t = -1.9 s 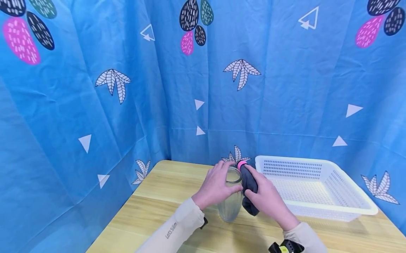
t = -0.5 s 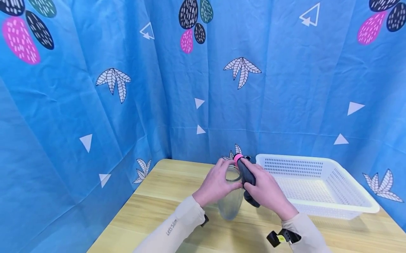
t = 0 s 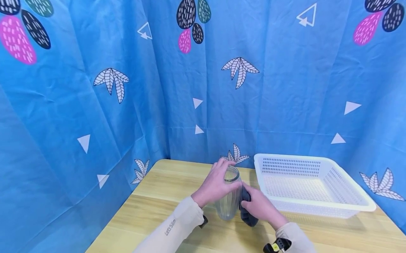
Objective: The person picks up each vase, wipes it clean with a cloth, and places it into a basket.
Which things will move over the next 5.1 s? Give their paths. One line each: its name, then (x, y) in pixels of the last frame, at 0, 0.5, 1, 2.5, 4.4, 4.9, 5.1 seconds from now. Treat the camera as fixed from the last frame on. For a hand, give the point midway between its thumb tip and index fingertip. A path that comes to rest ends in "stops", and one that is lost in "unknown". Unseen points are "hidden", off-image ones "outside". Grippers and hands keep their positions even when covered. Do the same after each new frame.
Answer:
dark gray cloth with pink trim: (247, 207) (248, 212) (249, 185) (262, 224) (265, 219) stops
left hand: (236, 174) (236, 173) (237, 176) (235, 175) (234, 174) (227, 177) (226, 182)
right hand: (239, 193) (240, 197) (243, 175) (244, 197) unknown

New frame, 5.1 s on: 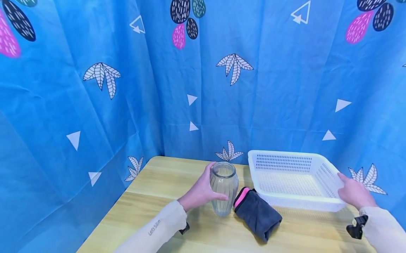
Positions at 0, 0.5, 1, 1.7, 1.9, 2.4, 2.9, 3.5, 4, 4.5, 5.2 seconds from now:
clear ribbed glass vase: (223, 188) (223, 189) (225, 178) (242, 152) (251, 148) (272, 149) (283, 159) (287, 168) (287, 180) (287, 182) (285, 184)
left hand: (220, 179) (221, 180) (222, 169) (240, 142) (252, 139) (278, 141) (290, 153) (296, 166) (294, 180) (293, 184) (295, 172)

